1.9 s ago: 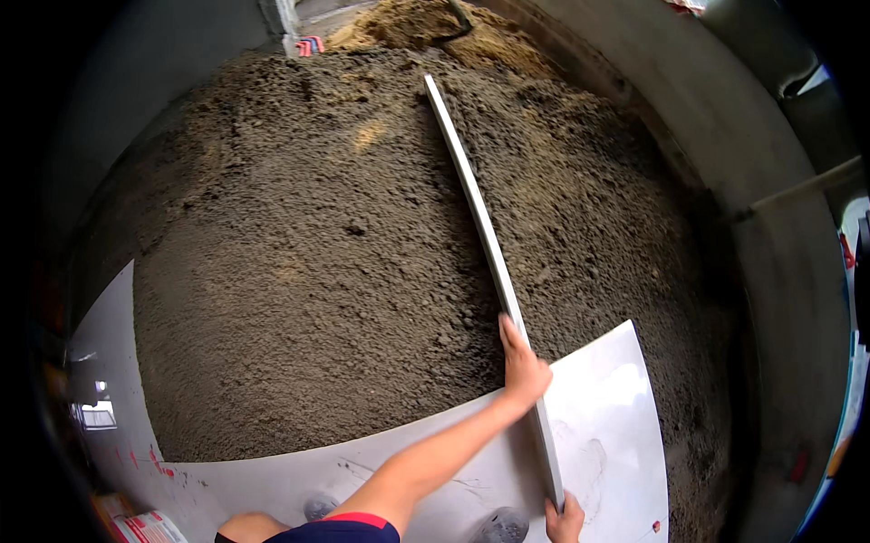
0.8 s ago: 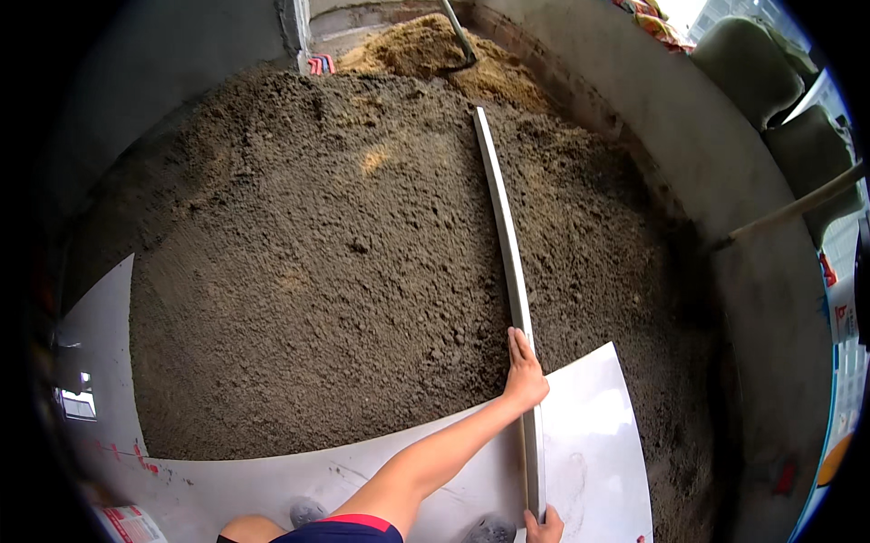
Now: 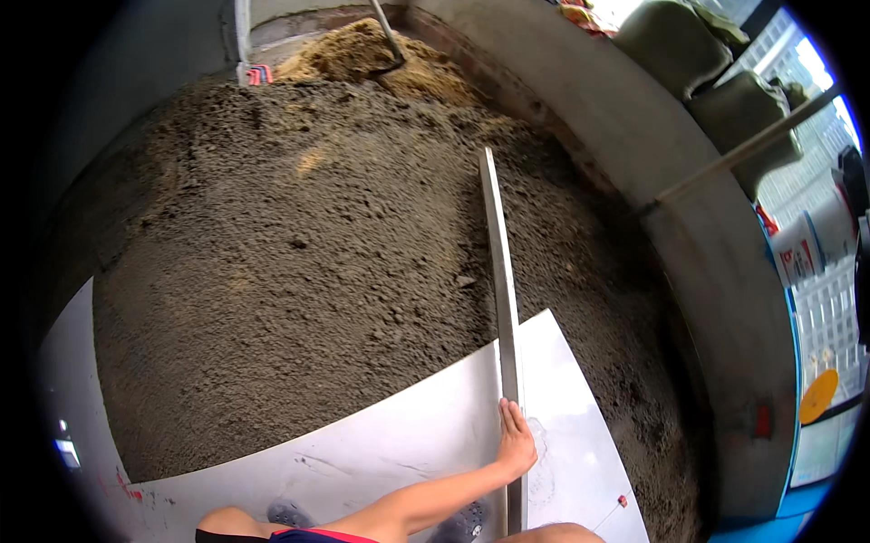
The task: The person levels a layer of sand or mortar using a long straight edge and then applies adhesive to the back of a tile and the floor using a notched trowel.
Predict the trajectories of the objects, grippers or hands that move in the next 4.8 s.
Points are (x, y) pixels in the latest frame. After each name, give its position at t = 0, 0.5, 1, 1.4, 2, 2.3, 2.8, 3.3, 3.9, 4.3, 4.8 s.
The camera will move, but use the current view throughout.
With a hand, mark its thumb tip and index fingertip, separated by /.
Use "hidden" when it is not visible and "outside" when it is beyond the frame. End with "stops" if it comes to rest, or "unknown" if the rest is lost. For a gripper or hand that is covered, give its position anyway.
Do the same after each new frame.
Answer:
long aluminum straight edge: (507, 333) (577, 365) (538, 376) (548, 331) (492, 361) (479, 316) (365, 352) (267, 407) (255, 455) (314, 486) (297, 424)
left hand: (529, 439)/(513, 404) (583, 428)/(581, 410) (522, 517)/(542, 491) (550, 412)/(560, 385) (537, 488)/(546, 461) (513, 401)/(513, 371) (449, 432)/(436, 403) (342, 439)/(311, 419) (331, 457)/(296, 448) (398, 461)/(364, 460) (392, 426)/(365, 417)
right hand: (512, 536)/(522, 537) (531, 538)/(540, 538) outside (549, 521)/(558, 519) outside (556, 500)/(565, 495) (549, 489)/(554, 484) (498, 441)/(498, 438) (480, 407)/(478, 406) (527, 392)/(523, 387) (533, 396)/(534, 391)

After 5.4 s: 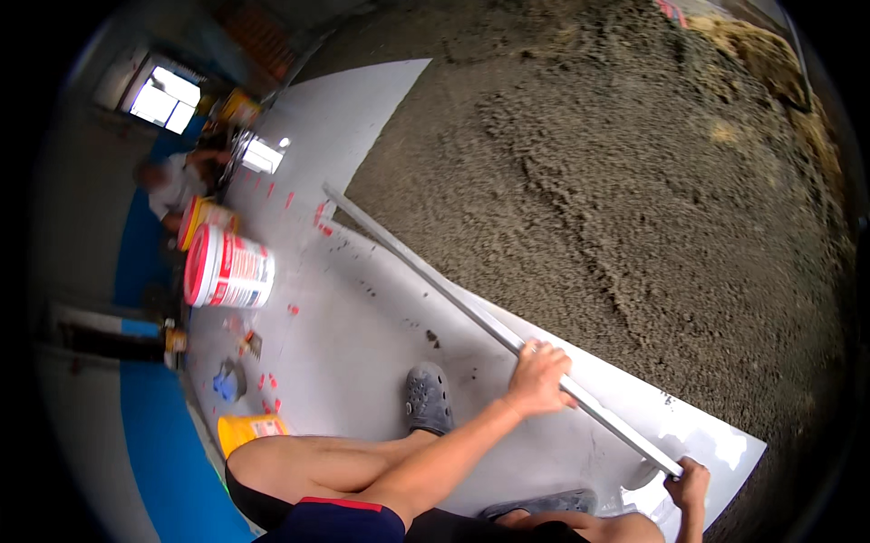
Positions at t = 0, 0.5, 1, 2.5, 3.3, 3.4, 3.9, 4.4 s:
long aluminum straight edge: (503, 335) (502, 378) (469, 316) (692, 311) (698, 368) (722, 391) (718, 406) (755, 445)
left hand: (578, 405)/(566, 377) (589, 426)/(575, 403) (530, 382)/(517, 355) (658, 458)/(658, 412) (663, 475)/(673, 430) (678, 481)/(695, 437) (648, 516)/(670, 477) (706, 501)/(732, 467)
right hand: (671, 478)/(677, 473) (696, 476)/(703, 470) (635, 471)/(647, 459) (593, 532)/(613, 520) outside outside outside outside

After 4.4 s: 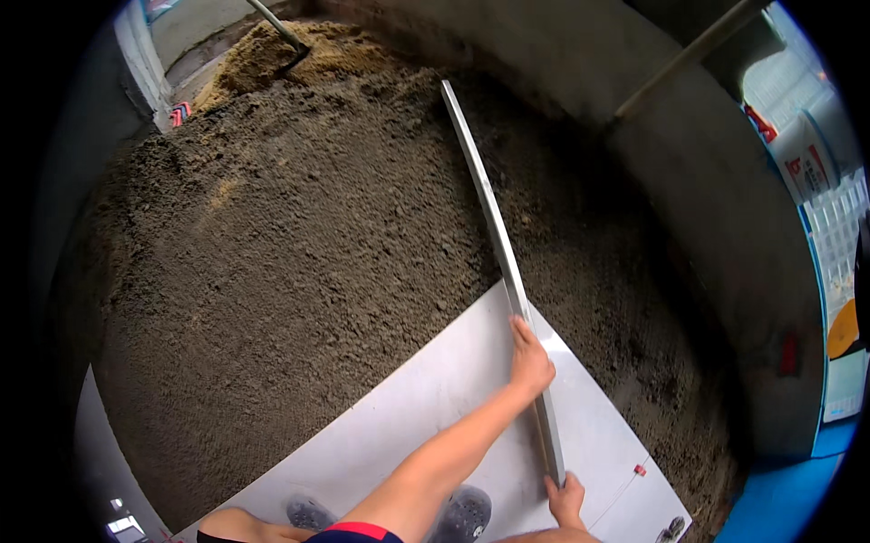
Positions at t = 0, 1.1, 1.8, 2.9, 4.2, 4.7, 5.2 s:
long aluminum straight edge: (514, 285) (435, 245) (392, 243) (253, 331) (209, 368) (183, 367) (198, 342)
left hand: (542, 361)/(517, 324) (470, 288)/(462, 271) (406, 283)/(413, 271) (282, 378)/(284, 369) (238, 397)/(236, 391) (205, 386)/(205, 381) (221, 367)/(219, 367)
right hand: (548, 481)/(560, 476) (495, 447)/(517, 432) (474, 449)/(494, 435) (418, 497)/(423, 477) (403, 486)/(393, 465) (359, 472)/(343, 448) (379, 468)/(365, 434)

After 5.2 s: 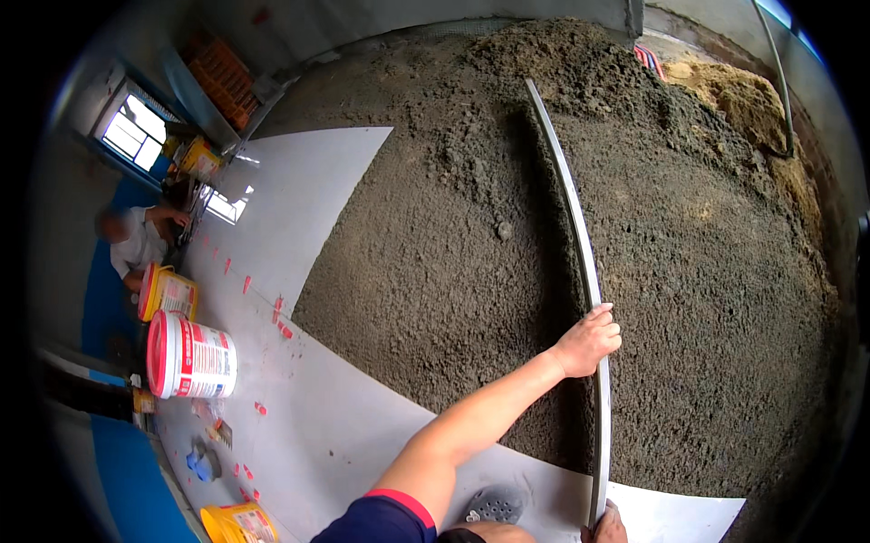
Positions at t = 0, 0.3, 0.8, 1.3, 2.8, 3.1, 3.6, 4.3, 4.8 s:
long aluminum straight edge: (593, 292) (548, 284) (494, 266) (471, 309) (486, 308) (553, 323) (564, 337) (611, 335) (668, 373)
left hand: (601, 347)/(606, 350) (550, 330)/(559, 332) (489, 284)/(497, 285) (482, 347)/(484, 348) (509, 363)/(473, 322) (575, 428)/(548, 386) (587, 395)/(556, 358) (634, 405)/(611, 377) (667, 438)/(652, 405)
right hand: (585, 528)/(608, 501) (541, 517)/(558, 494) (522, 477)/(533, 460) (529, 518)/(535, 501) (532, 502)/(542, 471) outside/(585, 520) outside/(593, 520) outside/(646, 529) outside

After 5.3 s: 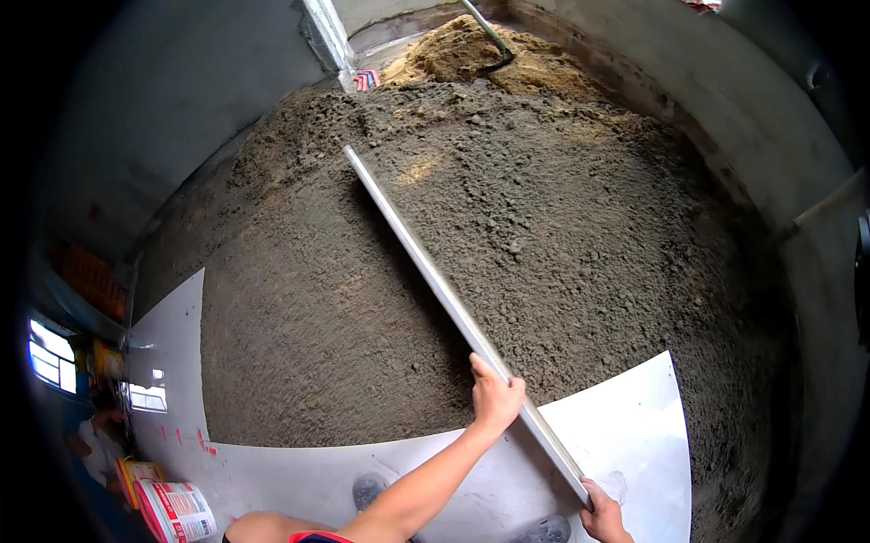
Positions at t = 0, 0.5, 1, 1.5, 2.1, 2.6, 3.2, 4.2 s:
long aluminum straight edge: (464, 322) (605, 275) (516, 273) (538, 269) (620, 270) (620, 269) (497, 289) (513, 307)
left hand: (514, 379)/(473, 355) (617, 327)/(598, 285) (545, 323)/(507, 291) (561, 323)/(532, 283) (628, 333)/(608, 288) (623, 316)/(621, 268) (531, 349)/(502, 302) (550, 388)/(522, 343)
right hand: (583, 509)/(587, 483) (603, 480)/(617, 457) (590, 464)/(591, 440) (579, 474)/(591, 448) (596, 483)/(613, 463) (580, 463)/(597, 444) (563, 492)/(571, 461) (580, 514)/(589, 489)

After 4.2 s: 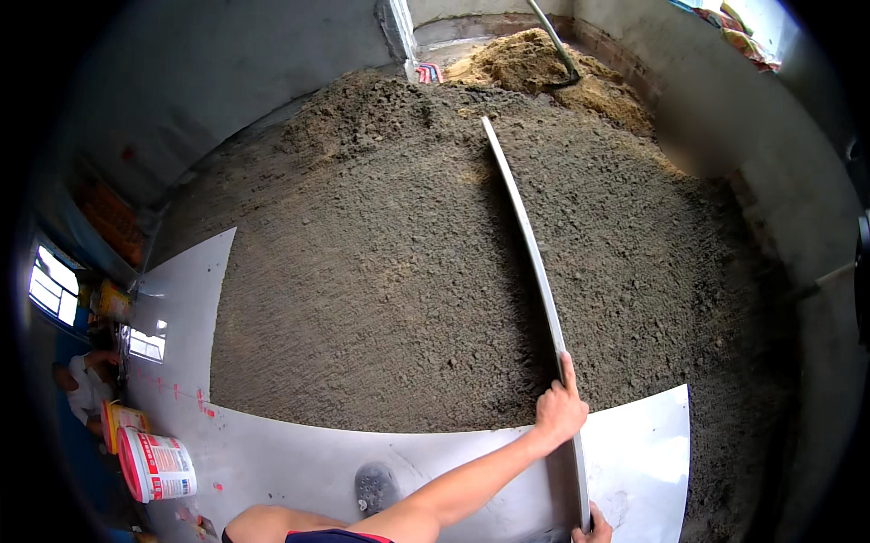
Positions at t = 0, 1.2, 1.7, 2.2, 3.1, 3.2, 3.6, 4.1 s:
long aluminum straight edge: (553, 319) (520, 306) (531, 354) (557, 332) (556, 328) (555, 321) (515, 341) (558, 322)
left hand: (577, 402)/(560, 354) (566, 410)/(558, 402) (593, 493)/(585, 483) (596, 456)/(586, 447) (592, 452)/(586, 440) (596, 472)/(590, 459) (587, 464)/(574, 456) (597, 456)/(590, 446)
right hand: (579, 529)/(592, 505) (577, 532)/(587, 505) outside/(600, 537) outside/(608, 530) (599, 531)/(611, 501) (597, 530)/(607, 499) (596, 534)/(609, 504) (599, 534)/(611, 506)

